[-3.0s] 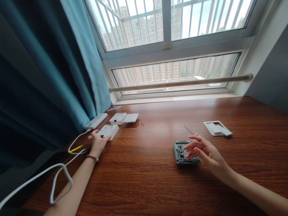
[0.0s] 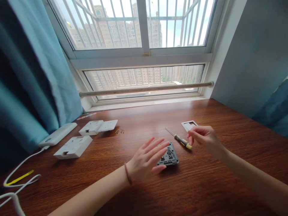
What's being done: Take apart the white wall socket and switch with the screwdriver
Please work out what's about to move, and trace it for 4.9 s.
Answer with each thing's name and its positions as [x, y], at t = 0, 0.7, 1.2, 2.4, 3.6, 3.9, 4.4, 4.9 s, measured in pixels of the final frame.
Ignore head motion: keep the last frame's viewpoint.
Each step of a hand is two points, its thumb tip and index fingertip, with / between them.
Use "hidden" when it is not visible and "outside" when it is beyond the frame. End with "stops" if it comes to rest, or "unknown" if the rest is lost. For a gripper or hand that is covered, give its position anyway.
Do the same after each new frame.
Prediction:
white switch rocker cover: [189, 127] [189, 127] [191, 125] [161, 152] stops
left hand: [163, 168]/[169, 153] [149, 140]/[153, 136] [151, 142]/[154, 139] [162, 165]/[160, 147] [159, 160]/[163, 148] [159, 160]/[163, 149] [161, 163]/[164, 151] [159, 164]/[166, 155]
right hand: [188, 132]/[188, 138] [193, 133]/[189, 121] [191, 130]/[191, 114] [165, 165]/[166, 138] [164, 163]/[161, 145] [165, 163]/[161, 146] [176, 135]/[174, 127] [192, 127]/[194, 124]

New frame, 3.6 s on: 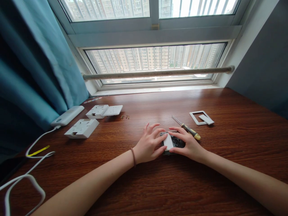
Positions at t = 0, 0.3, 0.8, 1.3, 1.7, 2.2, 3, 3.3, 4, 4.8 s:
white switch rocker cover: [207, 119] [207, 119] [207, 119] [205, 118] [204, 118] [182, 137] [179, 141] [178, 141] [177, 140] [176, 141]
left hand: [165, 148]/[170, 137] [165, 148]/[169, 137] [166, 151]/[171, 140] [165, 151]/[173, 144] [166, 153]/[173, 143] [168, 157]/[175, 139] [169, 159]/[178, 144] [170, 159]/[177, 144] [167, 155]/[173, 139] [167, 155]/[174, 140]
right hand: [170, 151]/[167, 133] [171, 151]/[168, 135] [185, 125]/[183, 116] [201, 117]/[204, 114] [202, 117]/[203, 113] [180, 133]/[177, 127] [179, 140]/[175, 131] [178, 140]/[174, 132] [182, 152]/[174, 133] [179, 153]/[173, 134]

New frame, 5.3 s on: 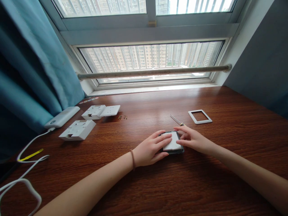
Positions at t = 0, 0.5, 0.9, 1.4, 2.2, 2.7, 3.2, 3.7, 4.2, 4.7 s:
white switch rocker cover: [176, 141] [175, 140] [174, 141] [175, 138] [169, 146] [173, 168] [176, 137] [175, 140] stops
left hand: [167, 155]/[174, 140] [168, 158]/[174, 140] [166, 152]/[166, 129] [166, 152]/[168, 132] [163, 142]/[164, 143] [175, 161]/[170, 159] [170, 155]/[169, 133] [171, 161]/[175, 142] [169, 157]/[175, 143] [169, 159]/[174, 143]
right hand: [177, 143]/[173, 130] [175, 139]/[173, 131] [175, 147]/[172, 131] [175, 146]/[173, 130] [181, 153]/[180, 151] [178, 184]/[168, 151] [177, 148]/[175, 127] [175, 150]/[173, 132] [175, 143]/[172, 132] [176, 142]/[171, 132]

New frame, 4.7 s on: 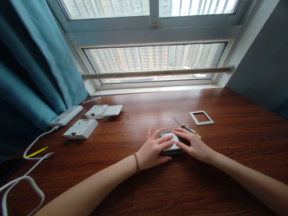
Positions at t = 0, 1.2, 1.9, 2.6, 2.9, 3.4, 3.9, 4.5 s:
left hand: [171, 159]/[176, 144] [169, 155]/[176, 144] [166, 154]/[175, 144] [170, 155]/[172, 137] [170, 153]/[168, 131] [166, 145]/[161, 123] [109, 124]/[99, 112] [95, 126]/[72, 126]
right hand: [177, 143]/[172, 132] [178, 144]/[172, 132] [177, 144]/[172, 133] [174, 152]/[172, 131] [173, 152]/[173, 130] [174, 149]/[173, 130] [174, 147]/[176, 127] unknown

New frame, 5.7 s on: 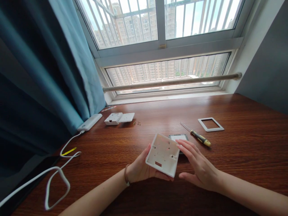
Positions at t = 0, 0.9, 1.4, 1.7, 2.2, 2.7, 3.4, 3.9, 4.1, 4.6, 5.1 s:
white square mounting box: [163, 155] [168, 163] [171, 168] [174, 178] stops
left hand: [150, 143]/[171, 153] [156, 150]/[174, 158] [160, 160]/[177, 164] [159, 182]/[161, 142] outside/[171, 155] outside/[173, 156] [160, 215]/[173, 158] stops
right hand: [181, 174]/[178, 147] [184, 186]/[179, 149] [188, 194]/[181, 152] [196, 205]/[181, 159] [192, 208]/[178, 162] [191, 208]/[177, 161] [189, 207]/[175, 160] [189, 206]/[174, 161] [189, 207]/[174, 162] [185, 150]/[183, 132] [182, 155]/[181, 133]

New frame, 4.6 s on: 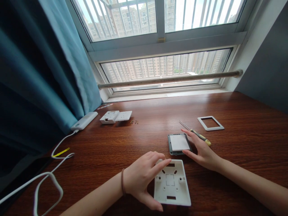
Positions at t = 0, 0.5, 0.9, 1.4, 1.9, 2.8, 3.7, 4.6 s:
white square mounting box: [172, 182] [172, 182] [172, 182] [172, 182] [172, 182] [172, 182] [172, 182] [166, 174]
left hand: outside/[173, 161] outside/[173, 162] outside/[173, 161] outside/[173, 162] outside/[173, 162] outside/[173, 162] outside/[172, 162] [158, 201]/[168, 155]
right hand: [185, 151]/[183, 131] [182, 156]/[181, 132] [182, 156]/[181, 133] [182, 156]/[181, 133] [182, 156]/[181, 133] [182, 156]/[178, 136] stops

